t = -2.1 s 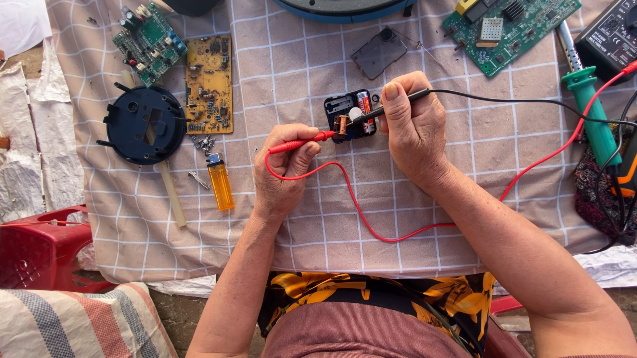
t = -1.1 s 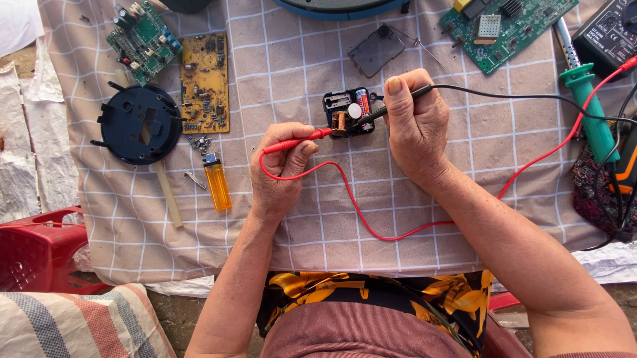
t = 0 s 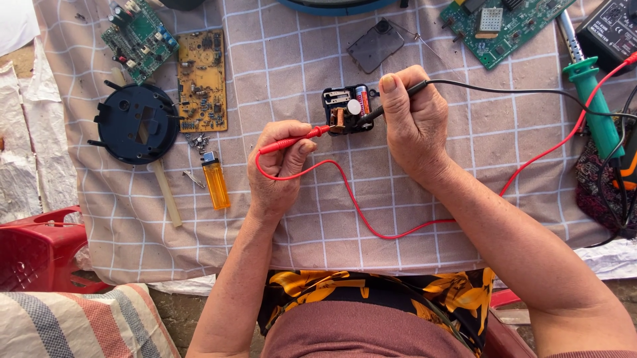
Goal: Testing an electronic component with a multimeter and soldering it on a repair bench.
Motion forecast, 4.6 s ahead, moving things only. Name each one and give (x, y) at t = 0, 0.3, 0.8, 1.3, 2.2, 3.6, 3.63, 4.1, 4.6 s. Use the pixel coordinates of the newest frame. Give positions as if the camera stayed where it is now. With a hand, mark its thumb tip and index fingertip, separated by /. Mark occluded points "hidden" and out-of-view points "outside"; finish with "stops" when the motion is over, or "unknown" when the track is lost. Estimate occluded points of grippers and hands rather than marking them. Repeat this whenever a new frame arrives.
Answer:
right hand: (392, 77)/(388, 100) (395, 75)/(390, 96) (388, 82)/(388, 95) (383, 86)/(385, 100) (394, 77)/(400, 88) (382, 77)/(374, 88) (382, 77)/(374, 89) (390, 77)/(380, 92) (388, 81)/(379, 98)

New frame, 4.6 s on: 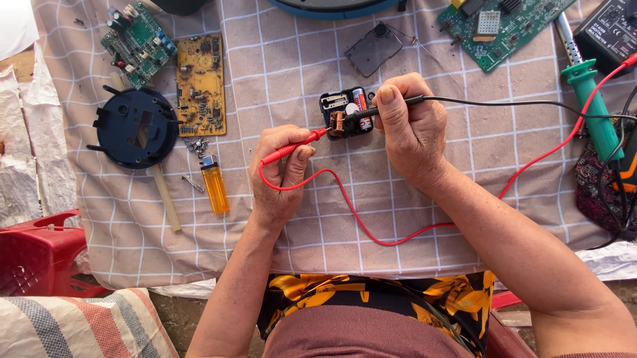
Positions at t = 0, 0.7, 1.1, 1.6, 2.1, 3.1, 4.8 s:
red multimeter probe: (295, 146) (297, 146) (298, 145) (295, 147) (306, 158) (313, 152) hidden
left hand: (304, 147)/(305, 135) (308, 147)/(307, 136) (308, 146)/(308, 135) (306, 149)/(305, 138) (318, 160)/(317, 145) (327, 154)/(326, 140) (291, 147)/(288, 144)
right hand: (386, 85)/(377, 102) (376, 93)/(368, 106) (371, 95)/(363, 109) (380, 93)/(372, 107) (391, 81)/(385, 106) (385, 85)/(382, 109) unknown

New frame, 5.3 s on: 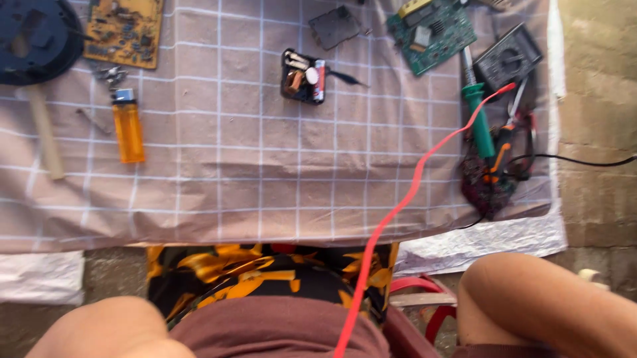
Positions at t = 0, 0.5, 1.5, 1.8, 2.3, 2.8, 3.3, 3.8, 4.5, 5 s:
red multimeter probe: hidden (213, 49) (268, 44) (272, 46) (273, 45) (275, 46) (274, 47) (275, 46) (269, 43) (272, 41)
black multimeter probe: hidden (449, 27) (364, 50) stops
left hand: (195, 120)/(180, 124) (234, 59)/(240, 42) (281, 48)/(282, 37) (283, 50)/(284, 39) (283, 49)/(284, 39) (284, 50)/(284, 40) (284, 51)/(285, 40) (285, 50)/(286, 39) (279, 48)/(280, 35) (281, 47)/(282, 35)

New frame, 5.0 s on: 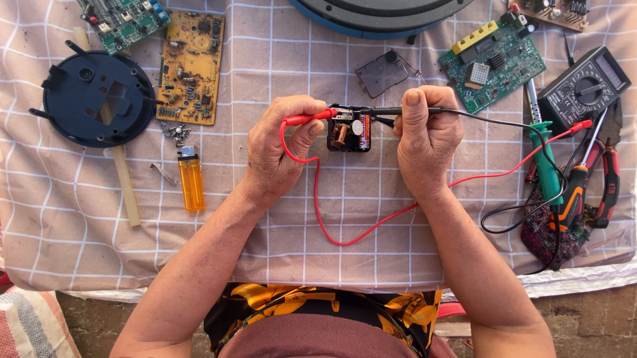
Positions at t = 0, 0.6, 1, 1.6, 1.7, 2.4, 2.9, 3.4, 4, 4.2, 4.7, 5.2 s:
red multimeter probe: (311, 117) (311, 118) (313, 119) (314, 119) (314, 120) (313, 122) (326, 146) stops
black multimeter probe: (400, 110) (401, 112) (397, 113) (400, 110) (400, 111) (408, 115) (407, 130) (397, 132) (396, 130) (399, 132) (395, 134) (394, 136)
left hand: (320, 123)/(321, 110) (319, 124)/(321, 110) (320, 125)/(323, 111) (322, 125)/(324, 111) (322, 125)/(325, 112) (322, 127)/(323, 113) (340, 152)/(341, 137) stops
right hand: (415, 91)/(408, 103) (414, 92)/(407, 103) (408, 94)/(402, 105) (413, 92)/(406, 103) (412, 92)/(405, 103) (419, 90)/(411, 108) (423, 99)/(410, 122) (407, 103)/(400, 121) (402, 106)/(399, 124) (407, 107)/(404, 123) (400, 111)/(397, 127) (400, 115)/(397, 129)

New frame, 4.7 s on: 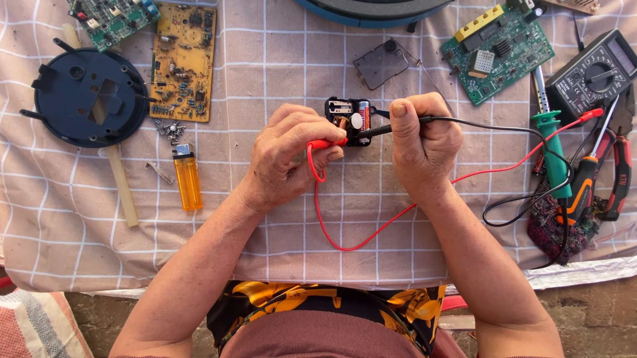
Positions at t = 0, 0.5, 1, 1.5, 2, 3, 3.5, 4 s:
black multimeter probe: (396, 127) (395, 130) (394, 130) (397, 132) (395, 130) (387, 132) (399, 129) (419, 134)
left hand: (342, 147)/(342, 136) (342, 148)/(341, 136) (342, 148)/(343, 136) (339, 150)/(338, 136) (341, 150)/(341, 138) (333, 146)/(335, 133) (328, 146)/(329, 131) (335, 157)/(333, 137)
right hand: (401, 103)/(398, 120) (401, 107)/(398, 122) (399, 106)/(396, 122) (405, 107)/(399, 124) (403, 105)/(398, 122) (395, 111)/(386, 123) (417, 103)/(400, 120) (401, 116)/(398, 126)

